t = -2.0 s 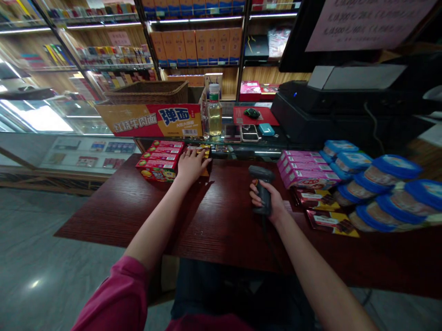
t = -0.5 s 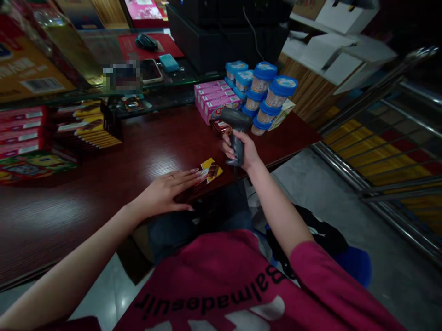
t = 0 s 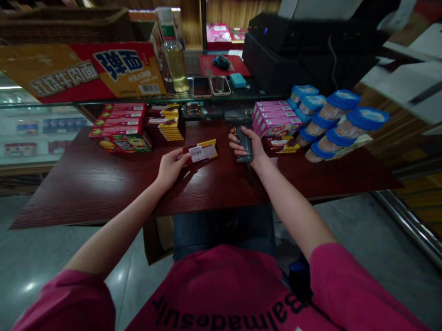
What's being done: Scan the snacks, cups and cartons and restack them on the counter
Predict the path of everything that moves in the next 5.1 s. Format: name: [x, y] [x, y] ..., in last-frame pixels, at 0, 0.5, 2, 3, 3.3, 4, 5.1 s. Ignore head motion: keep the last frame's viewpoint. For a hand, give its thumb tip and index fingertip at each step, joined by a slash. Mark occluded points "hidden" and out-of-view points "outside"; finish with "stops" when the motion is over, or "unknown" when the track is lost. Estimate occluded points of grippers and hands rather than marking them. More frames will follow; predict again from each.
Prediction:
dark gray barcode scanner: [242, 135] [229, 138] [240, 133] [261, 135] [299, 153] [292, 158] [233, 143]
yellow and brown snack packet: [202, 151] [201, 125] [161, 120] stops
yellow and brown snack packet: [283, 144] [283, 144] [283, 144] [283, 144] [283, 144] [251, 134] [210, 126]
left hand: [192, 154]/[194, 150] [199, 129]/[200, 125] [153, 131]/[155, 115] [202, 139]/[206, 124] [256, 151]/[272, 142] [236, 136]/[240, 129] [202, 129]/[204, 123]
right hand: [239, 125]/[235, 132] [225, 135]/[222, 138] [237, 129]/[234, 131] [259, 132]/[253, 134] [296, 151]/[290, 151] [289, 155]/[283, 155] [227, 136]/[224, 142]

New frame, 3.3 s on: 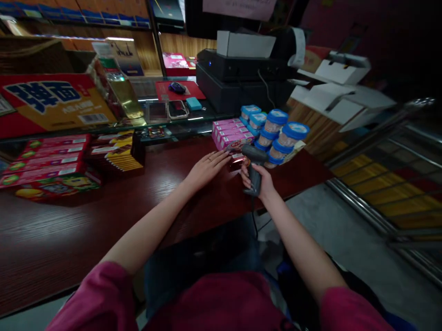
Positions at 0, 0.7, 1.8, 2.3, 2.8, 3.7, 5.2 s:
dark gray barcode scanner: [254, 167] [249, 173] [194, 167] [202, 160] [200, 161] [199, 162] [248, 176]
yellow and brown snack packet: [238, 158] [209, 156] [170, 152] [128, 134] [110, 140] [112, 143] [111, 152]
yellow and brown snack packet: hidden [236, 159] [236, 159] [236, 159] [236, 159] [236, 159] [212, 162]
left hand: [219, 169]/[231, 158] [196, 159]/[200, 151] [162, 155]/[163, 149] [116, 148]/[122, 142] [95, 148]/[104, 146] [130, 147]/[122, 138] [197, 157]/[200, 157]
right hand: [251, 166]/[247, 166] [245, 171]/[241, 171] [186, 161]/[186, 167] [197, 154]/[196, 157] [195, 156]/[193, 159] [193, 156]/[191, 160] [246, 174]/[241, 174]

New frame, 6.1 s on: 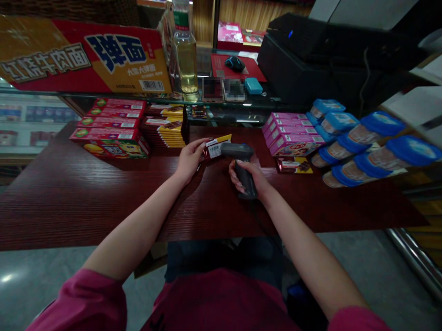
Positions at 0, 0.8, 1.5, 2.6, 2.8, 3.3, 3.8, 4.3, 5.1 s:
dark gray barcode scanner: [242, 166] [256, 164] [253, 163] [253, 164] [255, 163] [309, 182] [321, 188] [252, 161] [242, 163]
yellow and brown snack packet: [217, 147] [216, 141] [164, 124] stops
yellow and brown snack packet: [294, 165] [294, 165] [294, 165] [294, 165] [294, 165] [293, 167] [292, 168] [215, 149] [216, 147]
left hand: [206, 144]/[212, 139] [199, 149]/[210, 142] [145, 134]/[155, 125] [174, 140]/[172, 123] [176, 140]/[173, 124] [253, 178]/[265, 165] [269, 175]/[279, 167] [204, 140]/[207, 145] [207, 143]/[209, 137]
right hand: [237, 161]/[233, 167] [254, 156]/[246, 161] [251, 155]/[244, 159] [251, 155]/[244, 160] [253, 154]/[246, 158] [311, 177]/[298, 177] [324, 179]/[315, 183] [248, 153]/[242, 160] [239, 155]/[234, 163]

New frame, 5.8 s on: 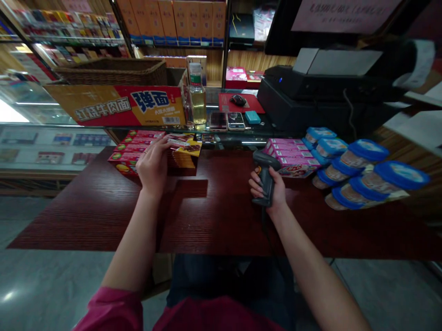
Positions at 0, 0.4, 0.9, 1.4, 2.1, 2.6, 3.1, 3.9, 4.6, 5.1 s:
dark gray barcode scanner: [265, 175] [258, 178] [256, 178] [258, 177] [329, 204] [324, 201] [321, 202] [263, 180] stops
pink snack carton: [296, 166] [296, 166] [296, 166] [296, 166] [298, 166] [298, 166] [295, 167] [226, 161] [226, 158] [153, 131]
left hand: [166, 150]/[174, 145] [163, 156]/[173, 149] [178, 161]/[181, 147] [188, 165]/[184, 143] [287, 173]/[290, 155] [284, 177]/[290, 159] [283, 176]/[282, 161] [209, 169]/[215, 159] [216, 169]/[218, 156] [135, 140]/[134, 121]
right hand: [268, 168]/[261, 171] [258, 170]/[253, 174] [255, 171]/[250, 174] [258, 170]/[252, 174] [334, 196]/[322, 198] [327, 192]/[317, 195] [325, 192]/[315, 195] [261, 171]/[255, 178] stops

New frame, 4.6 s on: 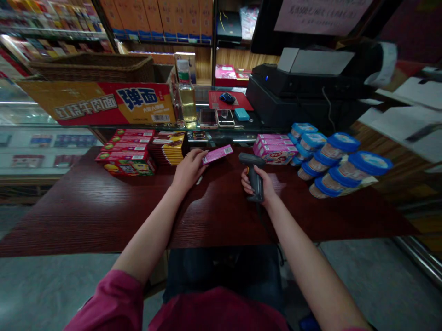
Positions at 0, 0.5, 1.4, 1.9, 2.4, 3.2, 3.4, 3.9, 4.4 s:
pink snack carton: [217, 154] [141, 129] [126, 124] [127, 125] [131, 124] [133, 125] [133, 124] [131, 124] [126, 121]
left hand: [207, 165]/[209, 152] [122, 138]/[121, 119] [112, 126]/[113, 110] [117, 128]/[114, 108] [125, 124]/[127, 110] [126, 123]/[130, 110] [126, 123]/[130, 110] [128, 125]/[126, 107] [154, 129]/[154, 101]

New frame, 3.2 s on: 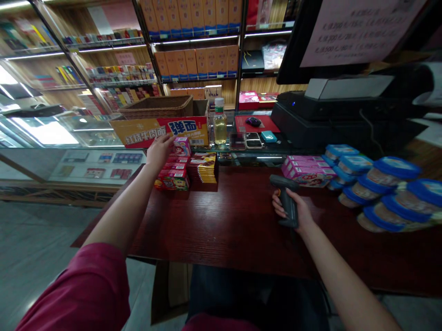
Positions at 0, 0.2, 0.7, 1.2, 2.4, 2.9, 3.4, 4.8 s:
dark gray barcode scanner: [287, 198] [288, 198] [288, 199] [297, 199] [303, 203] [295, 202] [299, 203] [294, 204]
pink snack carton: [312, 177] [312, 177] [312, 177] [312, 177] [260, 177] [256, 176] [228, 164] [172, 151]
left hand: [173, 146]/[176, 136] [172, 146]/[176, 136] [174, 148]/[174, 134] [196, 152]/[199, 131] [244, 185]/[251, 176] [240, 184]/[247, 175] [210, 171]/[208, 154] [155, 152]/[160, 143]
right hand: [284, 190]/[279, 195] [285, 190]/[279, 195] [285, 190]/[281, 194] [294, 191]/[288, 195] [301, 196]/[292, 200] [291, 193]/[285, 198] [297, 194]/[290, 199] [290, 196]/[286, 199]

